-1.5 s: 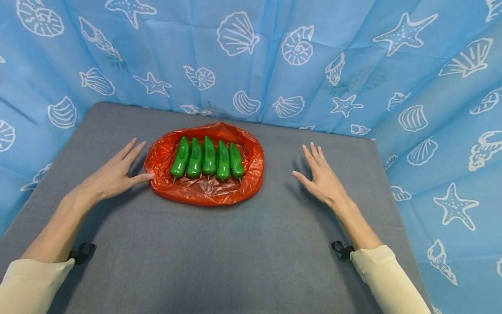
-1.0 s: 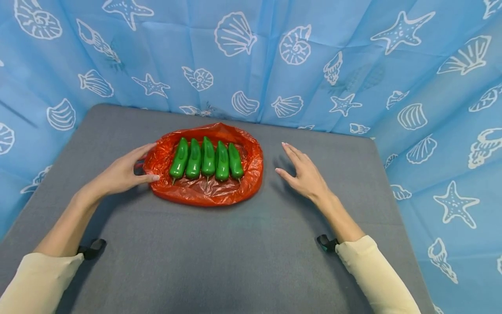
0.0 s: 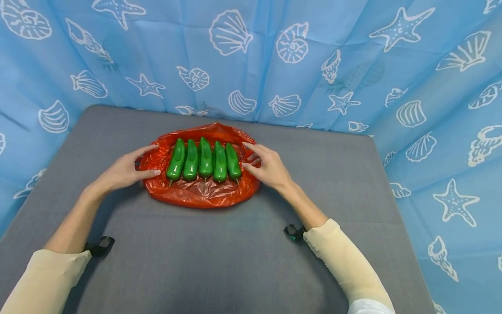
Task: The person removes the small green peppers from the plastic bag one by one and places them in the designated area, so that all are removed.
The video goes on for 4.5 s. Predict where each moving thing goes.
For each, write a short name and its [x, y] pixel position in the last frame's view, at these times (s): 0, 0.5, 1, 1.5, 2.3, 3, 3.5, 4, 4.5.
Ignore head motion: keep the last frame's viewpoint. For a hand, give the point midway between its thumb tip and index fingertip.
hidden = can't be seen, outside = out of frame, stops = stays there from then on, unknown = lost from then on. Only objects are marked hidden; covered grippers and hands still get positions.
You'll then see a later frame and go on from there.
small green pepper: [233, 162] [233, 162] [232, 162] [232, 161] [234, 152] [254, 142] [270, 140] [287, 139] [297, 139]
right hand: [248, 155] [237, 158] [232, 163] [233, 162] [236, 152] [257, 144] [275, 142] [293, 141] [304, 142]

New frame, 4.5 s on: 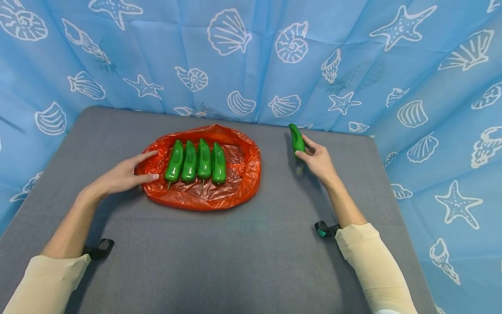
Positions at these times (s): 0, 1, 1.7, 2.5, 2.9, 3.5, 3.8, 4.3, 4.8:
right hand: [304, 143] [307, 146] [313, 146] [302, 141] [292, 142] [273, 146] [262, 150] [246, 152] [231, 155]

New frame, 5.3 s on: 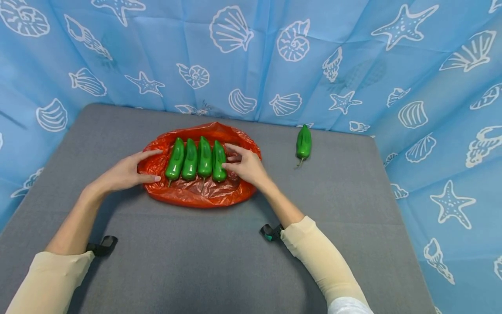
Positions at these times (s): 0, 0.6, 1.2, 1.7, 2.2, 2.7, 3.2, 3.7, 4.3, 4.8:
small green pepper: [220, 162] [219, 162] [219, 163] [220, 161] [223, 156] [229, 152] [242, 149] [259, 147] [282, 145] [300, 144]
right hand: [228, 155] [221, 158] [217, 164] [219, 163] [222, 158] [229, 154] [243, 151] [260, 149] [284, 147] [301, 146]

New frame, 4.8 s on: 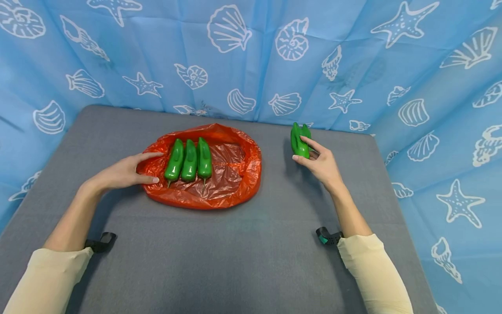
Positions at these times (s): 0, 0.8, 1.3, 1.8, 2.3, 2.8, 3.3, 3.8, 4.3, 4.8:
small green pepper: [300, 144] [314, 141] stops
right hand: [302, 146] [317, 144] [321, 143] [319, 146] [321, 144] [323, 142] [312, 145] [294, 147] [275, 151] [255, 156]

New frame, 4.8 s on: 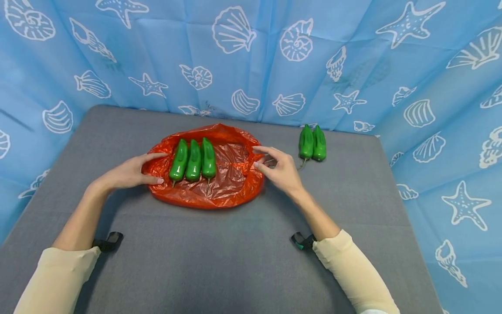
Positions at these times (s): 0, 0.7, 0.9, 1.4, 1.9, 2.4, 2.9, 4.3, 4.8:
small green pepper: [209, 159] [209, 159] [209, 159] [209, 159] [209, 159] [208, 157] [208, 156] [227, 147] [240, 146]
right hand: [259, 156] [238, 156] [233, 156] [222, 154] [215, 156] [209, 161] [209, 160] [230, 151] [244, 149]

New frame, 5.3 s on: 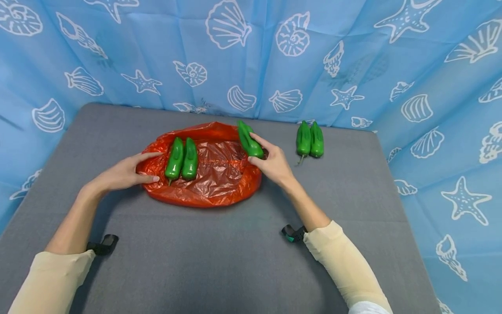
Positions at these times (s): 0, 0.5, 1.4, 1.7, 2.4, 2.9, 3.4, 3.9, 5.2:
small green pepper: [250, 142] [267, 141] [300, 142] [311, 141] [326, 141] [331, 140] [331, 139] [329, 140] [327, 136]
right hand: [254, 145] [272, 145] [303, 144] [315, 144] [330, 145] [336, 143] [336, 143] [334, 143] [330, 139]

